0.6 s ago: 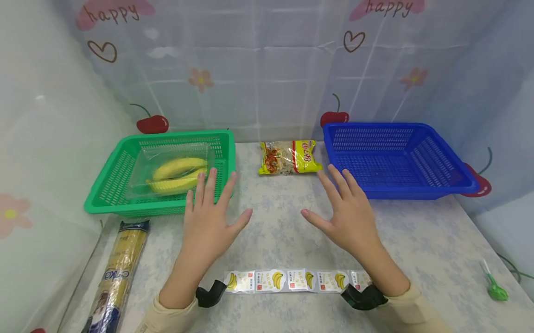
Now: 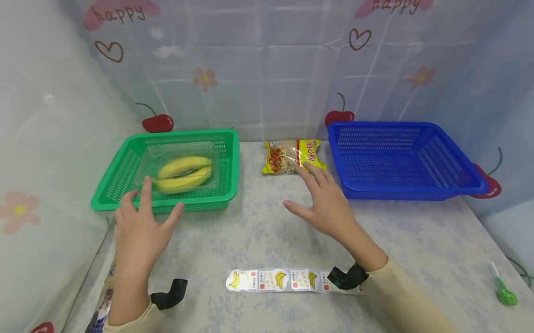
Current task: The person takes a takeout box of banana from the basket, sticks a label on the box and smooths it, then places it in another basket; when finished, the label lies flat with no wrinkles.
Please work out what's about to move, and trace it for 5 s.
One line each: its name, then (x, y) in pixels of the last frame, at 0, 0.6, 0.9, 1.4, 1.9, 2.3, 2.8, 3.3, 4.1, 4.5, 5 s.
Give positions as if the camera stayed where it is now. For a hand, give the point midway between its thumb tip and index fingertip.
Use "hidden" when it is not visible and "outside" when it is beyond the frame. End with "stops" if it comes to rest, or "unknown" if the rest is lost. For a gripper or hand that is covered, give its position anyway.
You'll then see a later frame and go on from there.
clear plastic takeout box of bananas: (177, 169) (177, 169) (177, 169) (177, 169) (175, 169) (176, 169) (174, 169) (175, 167) (169, 153) (173, 148) (182, 153)
left hand: (166, 190) (126, 196) stops
right hand: (291, 184) (244, 172) (217, 164) (193, 157) (199, 154) (199, 157) (198, 154) (201, 152) (201, 137) (209, 130) (222, 133)

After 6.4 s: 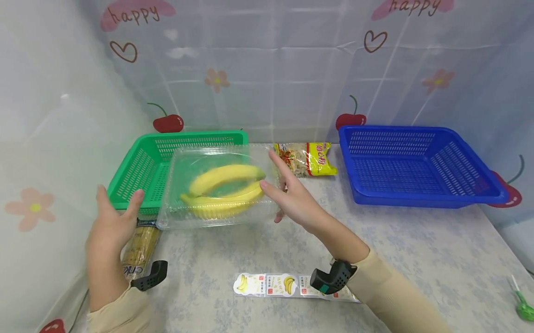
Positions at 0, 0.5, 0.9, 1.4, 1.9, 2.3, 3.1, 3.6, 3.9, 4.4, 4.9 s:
clear plastic takeout box of bananas: (219, 186) (231, 195) (242, 205) (258, 211) (282, 214) (299, 212) (304, 202) (302, 198) stops
left hand: (120, 188) (170, 194) (203, 208) (222, 213) (248, 217) (266, 214) (277, 202) (277, 196) (276, 195) (276, 195) (273, 200)
right hand: (267, 166) (278, 176) (287, 186) (303, 194) (326, 202) (338, 208) (336, 205) (334, 198) unknown

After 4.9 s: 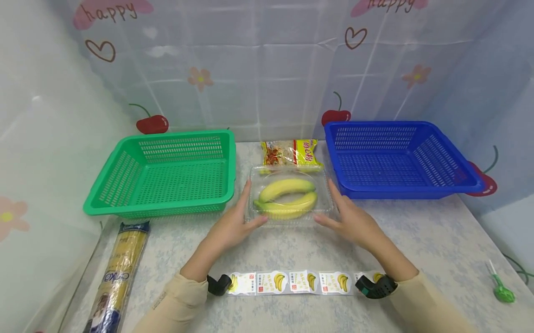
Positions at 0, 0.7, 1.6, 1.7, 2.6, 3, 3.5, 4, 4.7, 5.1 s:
left hand: (260, 198) (242, 273) (238, 284) (237, 284) (236, 286) (235, 287) (237, 288) (241, 291) (244, 292) (242, 281)
right hand: (325, 198) (279, 258) (251, 281) (251, 281) (249, 284) (248, 286) (246, 285) (245, 285) (245, 284) (249, 274)

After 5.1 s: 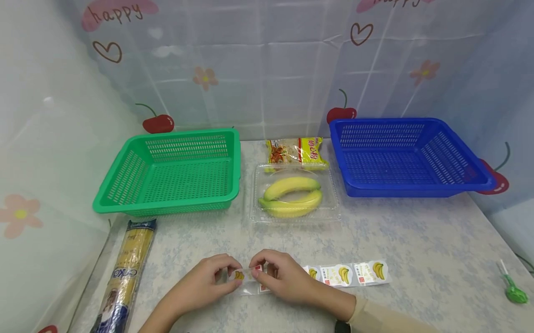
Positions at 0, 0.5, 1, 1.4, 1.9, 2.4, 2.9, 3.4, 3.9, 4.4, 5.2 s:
white banana label sticker: (247, 275) (264, 254) (276, 236) (292, 217) (299, 193) (295, 183) stops
left hand: (247, 279) (254, 255) (266, 237) (281, 216) (291, 191) (289, 181) (288, 179) (288, 179) (288, 179) (287, 178) (285, 184)
right hand: (254, 272) (269, 252) (288, 235) (304, 216) (311, 193) (304, 179) (303, 178) (303, 178) (302, 180) (302, 180) (306, 183)

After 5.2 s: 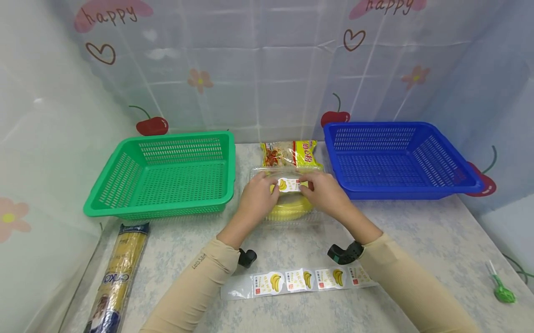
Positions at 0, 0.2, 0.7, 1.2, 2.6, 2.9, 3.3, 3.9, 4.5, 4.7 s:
left hand: (280, 187) (280, 186) (281, 187) (281, 189) (260, 200) (257, 199) (258, 196) (260, 193) (261, 189) (262, 188)
right hand: (301, 185) (302, 185) (301, 187) (301, 187) (375, 180) (418, 177) (441, 179) (448, 180) (455, 181) (455, 180)

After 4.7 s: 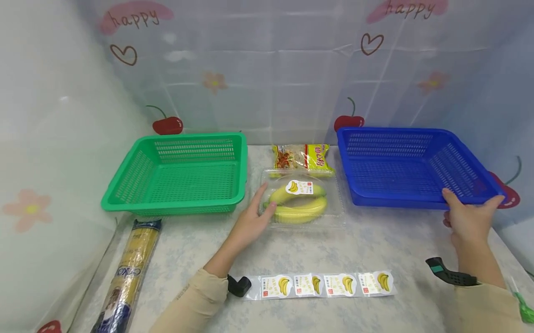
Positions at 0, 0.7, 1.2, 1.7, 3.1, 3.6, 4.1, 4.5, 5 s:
clear plastic takeout box of bananas: (300, 199) (300, 199) (299, 205) (304, 227) (389, 175) (407, 159) (410, 152) (410, 164) (401, 169)
white banana label sticker: (300, 188) (300, 188) (298, 193) (303, 213) (387, 158) (405, 142) (408, 137) (409, 149) (401, 156)
left hand: (273, 190) (273, 191) (268, 199) (267, 216) (347, 161) (370, 143) (379, 137) (383, 145) (382, 149)

